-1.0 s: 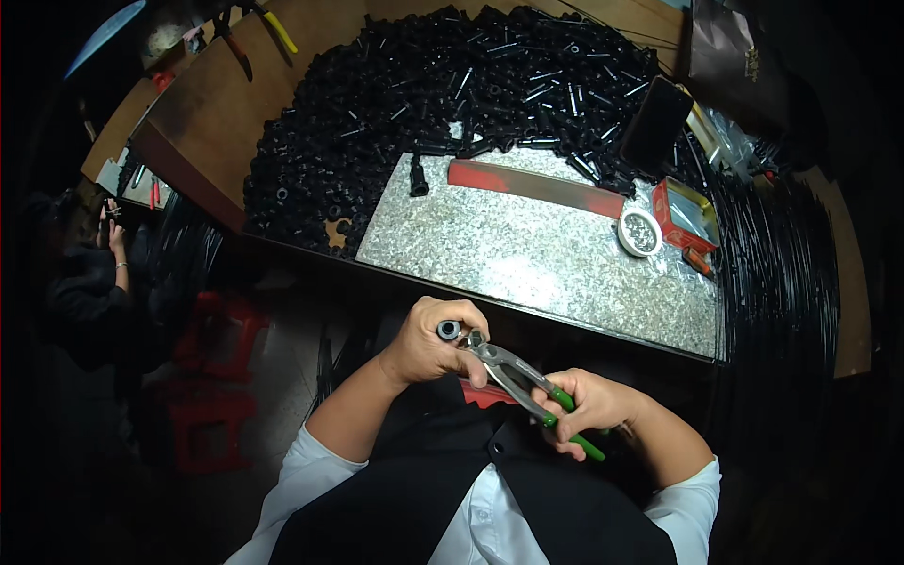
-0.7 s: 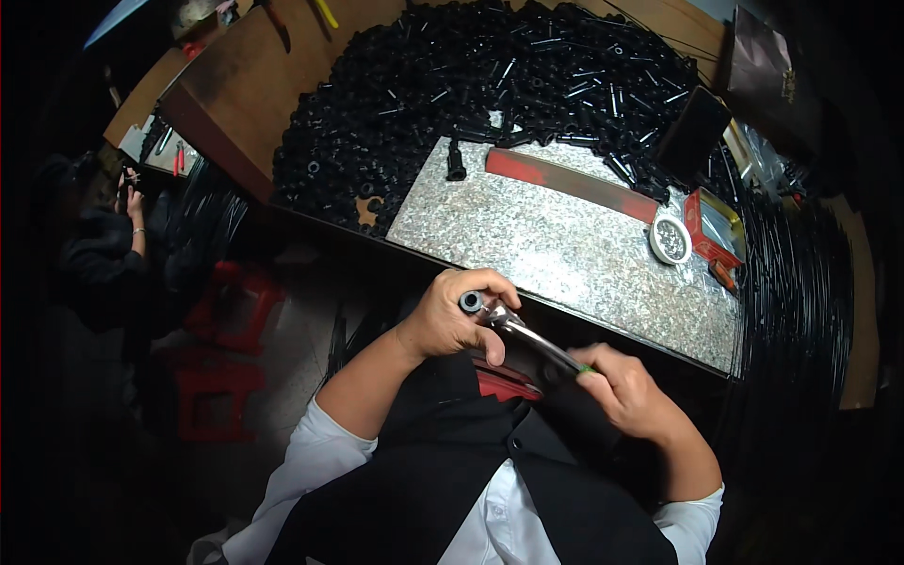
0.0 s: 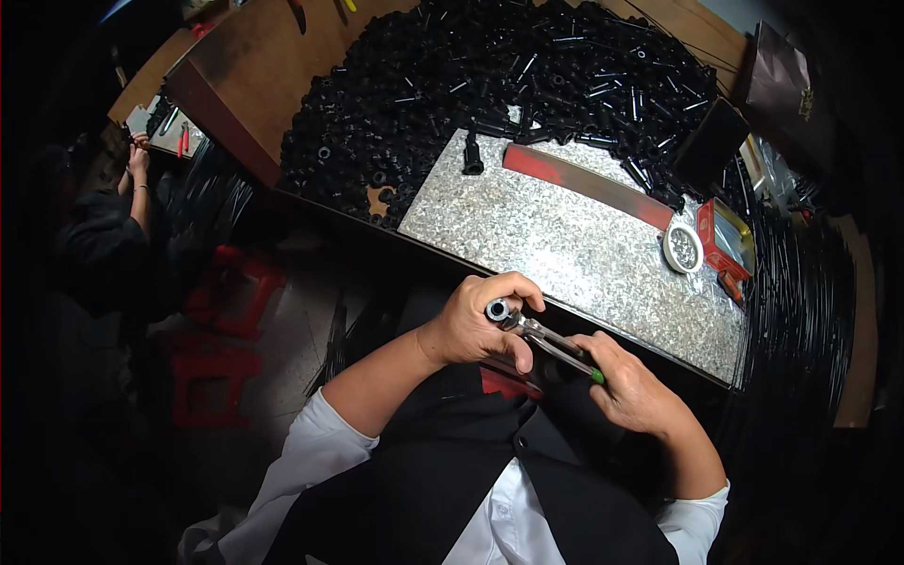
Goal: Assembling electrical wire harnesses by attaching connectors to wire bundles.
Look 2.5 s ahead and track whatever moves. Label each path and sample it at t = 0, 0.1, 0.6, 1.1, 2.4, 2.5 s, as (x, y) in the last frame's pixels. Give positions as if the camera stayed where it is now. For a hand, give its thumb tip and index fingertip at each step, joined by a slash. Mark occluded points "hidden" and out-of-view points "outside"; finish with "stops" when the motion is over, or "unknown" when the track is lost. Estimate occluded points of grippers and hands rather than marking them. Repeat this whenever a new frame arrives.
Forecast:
green-handled metal pincers: (557, 346) (557, 346) (554, 344) (687, 233) (669, 265) (667, 264)
black cable assembly with round gray-tipped connector: (497, 309) (495, 306) (490, 309) (488, 310) (526, 347) (523, 347)
left hand: (536, 374)/(532, 312) (538, 369)/(533, 307) (524, 372)/(530, 300) (529, 374)/(522, 274) (563, 413)/(573, 286) (563, 410)/(573, 287)
right hand: (600, 387)/(575, 343) (593, 388)/(570, 346) (581, 373)/(579, 347) (702, 257)/(707, 249) (592, 296)/(591, 299) (587, 299)/(587, 300)

